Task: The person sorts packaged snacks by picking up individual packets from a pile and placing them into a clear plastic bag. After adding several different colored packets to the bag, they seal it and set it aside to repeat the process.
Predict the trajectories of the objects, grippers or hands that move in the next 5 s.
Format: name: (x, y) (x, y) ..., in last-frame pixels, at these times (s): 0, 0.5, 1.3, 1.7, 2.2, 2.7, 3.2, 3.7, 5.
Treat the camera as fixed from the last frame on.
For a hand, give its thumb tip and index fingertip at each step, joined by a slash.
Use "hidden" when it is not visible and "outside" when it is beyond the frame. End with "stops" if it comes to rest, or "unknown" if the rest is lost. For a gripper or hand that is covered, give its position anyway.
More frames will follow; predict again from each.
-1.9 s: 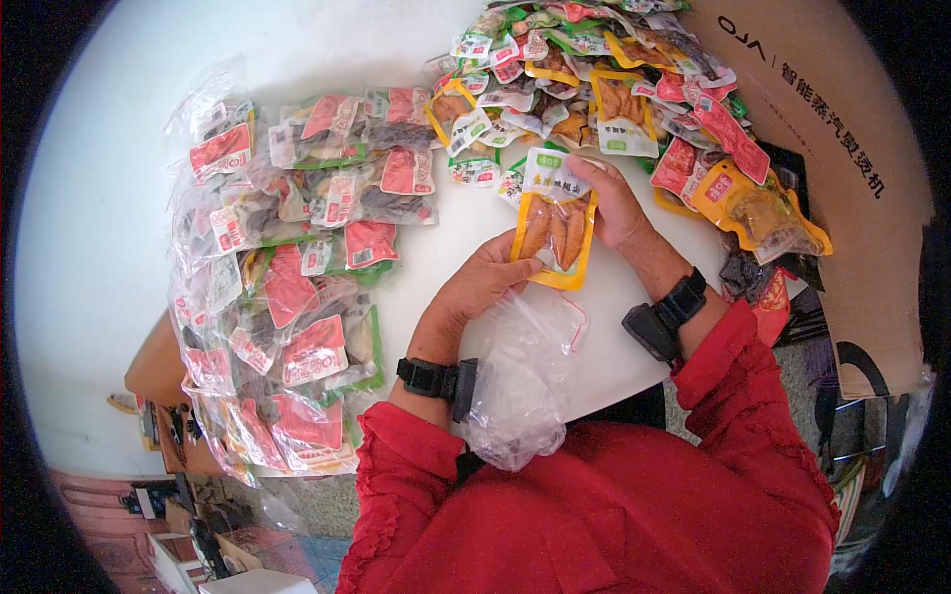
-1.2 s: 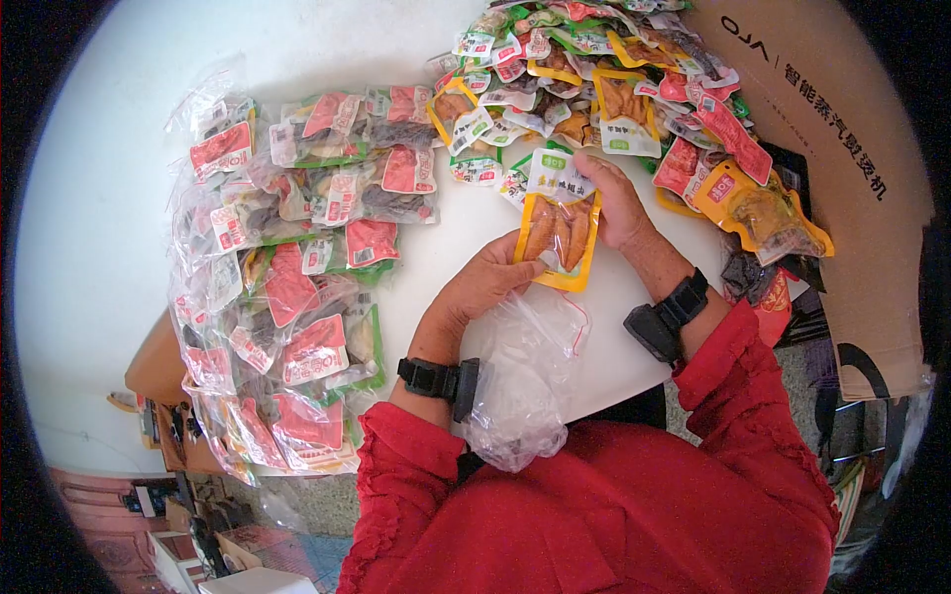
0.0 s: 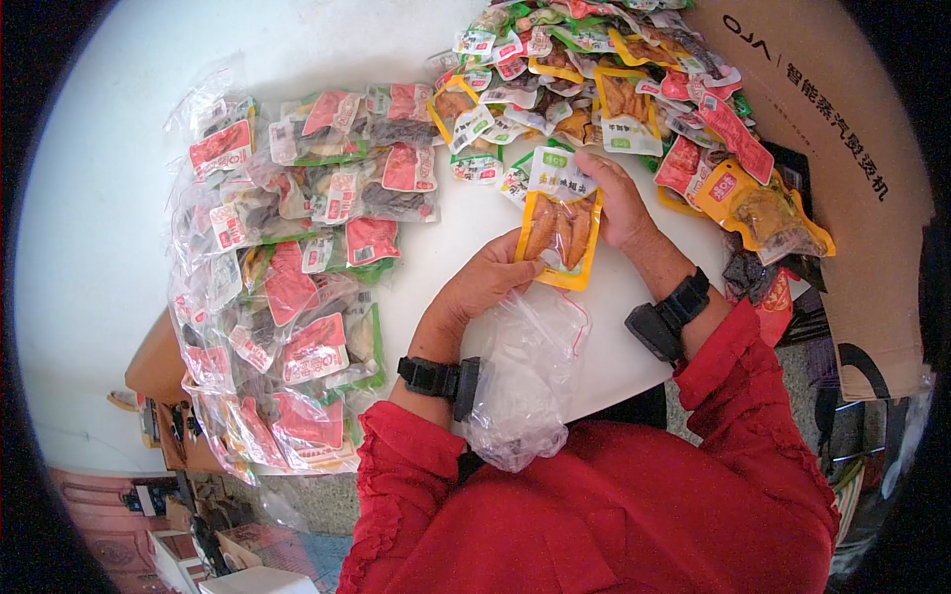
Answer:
yellow-edged snack packet: (560, 218) (560, 218) (560, 217) (555, 213) (555, 212) (555, 215) (538, 292) (556, 306) (558, 322)
clear plastic zip bag: (522, 376) (521, 375) (522, 374) (523, 373) (531, 369) (540, 345) (548, 327) (555, 328) (539, 333)
left hand: (544, 267)/(556, 240) (545, 266)/(556, 237) (544, 251)/(555, 239) (542, 249)/(552, 234) (538, 246)/(539, 223) (537, 258)/(533, 246) (535, 235)/(528, 227) (520, 226)/(519, 206) (484, 231)/(492, 227)
right hand: (583, 153)/(564, 158) (584, 151)/(565, 157) (587, 149)/(564, 154) (581, 151)/(559, 156) (568, 162)/(557, 165) (566, 180)/(553, 162) (543, 238)/(515, 221) (541, 249)/(522, 245) (547, 250)/(534, 252)

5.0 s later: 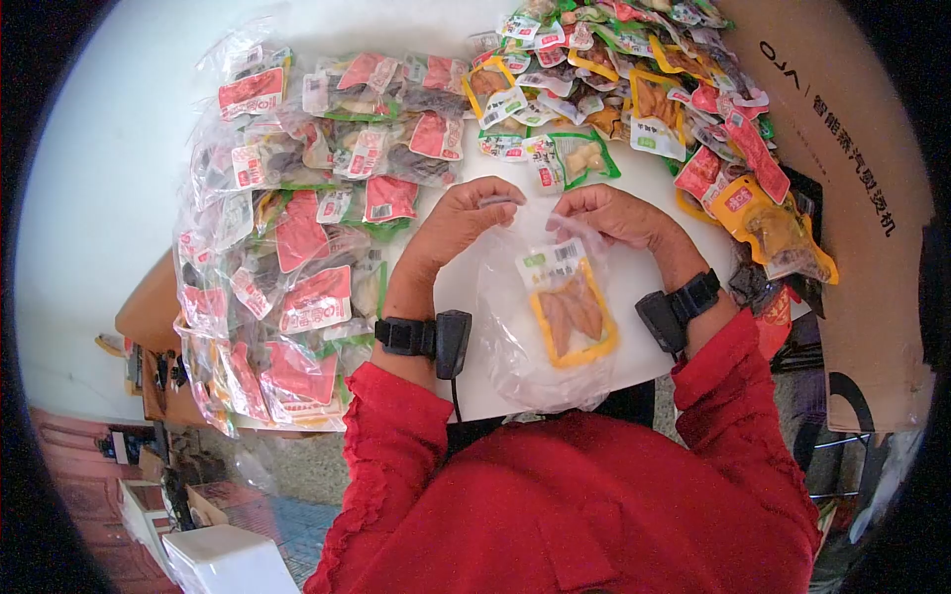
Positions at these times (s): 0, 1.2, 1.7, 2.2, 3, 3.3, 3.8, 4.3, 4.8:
green-edged snack packet: (572, 159) (559, 148) (542, 192) (536, 202) (531, 205) (531, 207) (536, 209) (541, 204) (546, 195)
left hand: (510, 201)/(517, 199) (532, 179)/(535, 185) (526, 182)/(532, 180) (514, 176)/(526, 180) (513, 180)/(523, 170) (518, 183)/(525, 175) (522, 190)/(528, 179) (519, 184)/(529, 183) (537, 191)/(540, 196)
right hand: (566, 229)/(552, 231) (566, 130)/(574, 130) (554, 150)/(548, 155) (551, 157)/(544, 157) (551, 157)/(541, 156) (552, 159)/(540, 156) (554, 159)/(543, 156) (558, 154)/(544, 150) (564, 149)/(555, 145)

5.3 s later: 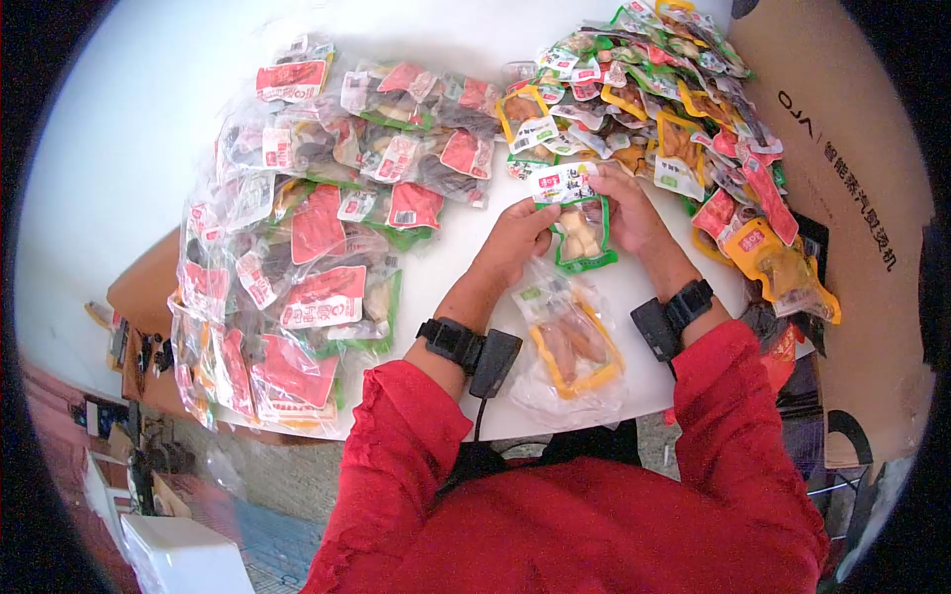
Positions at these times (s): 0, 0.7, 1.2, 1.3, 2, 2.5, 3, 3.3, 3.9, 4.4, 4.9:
clear plastic zip bag: (565, 342) (576, 361) stops
green-edged snack packet: (575, 217) (581, 255) (588, 228) stops
left hand: (558, 208)/(563, 211) (579, 217)/(596, 223) (570, 203)/(580, 222) (567, 203)/(577, 225) (571, 212)/(577, 213) (570, 216)/(579, 210) (564, 206)/(572, 211) (562, 204)/(572, 209) (567, 224)/(578, 211) (568, 229)/(579, 210) (567, 210)/(578, 206)
right hand: (596, 176)/(582, 172) (584, 193)/(570, 197) (596, 172)/(592, 175) (598, 167)/(592, 175) stops

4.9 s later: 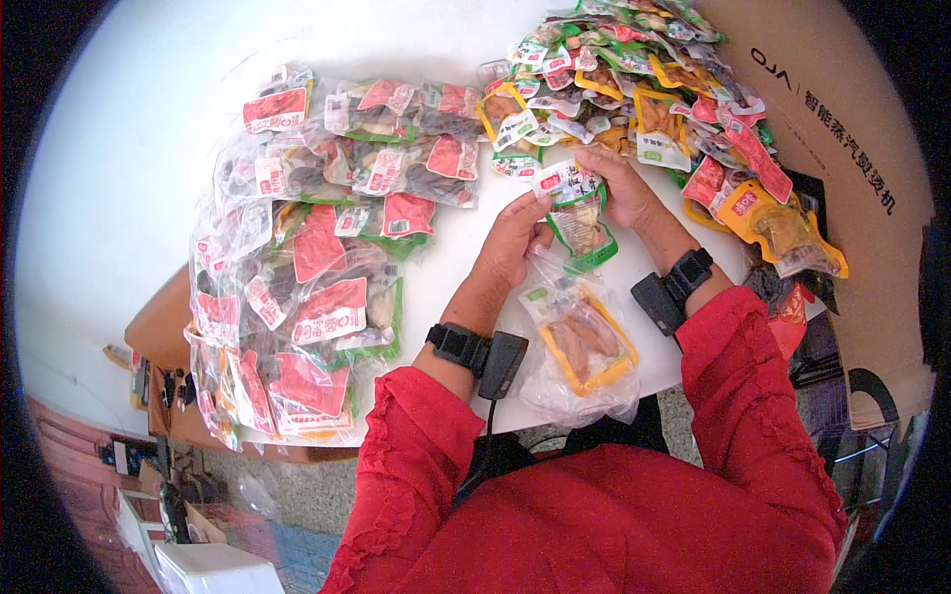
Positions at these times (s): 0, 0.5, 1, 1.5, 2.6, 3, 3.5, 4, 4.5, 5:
yellow-edged snack packet: (580, 336) (580, 336) (580, 336) (579, 330) (601, 301) (604, 310) stops
clear plastic zip bag: (576, 343) (577, 343) (576, 341) (556, 335) (582, 291) (578, 299) stops
green-edged snack packet: (575, 215) (576, 215) (572, 215) (567, 177) (559, 291) (555, 312) stops
left hand: (549, 198)/(561, 193) (540, 191)/(556, 194) (541, 192)/(552, 198) (522, 256)/(507, 251) (546, 184)/(548, 177) (537, 200)/(541, 201) (531, 210)/(537, 207) (529, 211)/(539, 208) (531, 208)/(536, 227) (536, 208)/(542, 223)
right hand: (582, 150)/(573, 159) (579, 152)/(573, 161) (570, 176)/(560, 171) (589, 150)/(586, 151) (569, 243)/(554, 238) (570, 244)/(555, 250) (553, 214)/(547, 226) (557, 215)/(546, 222) (556, 218)/(543, 224) (556, 225)/(549, 236)

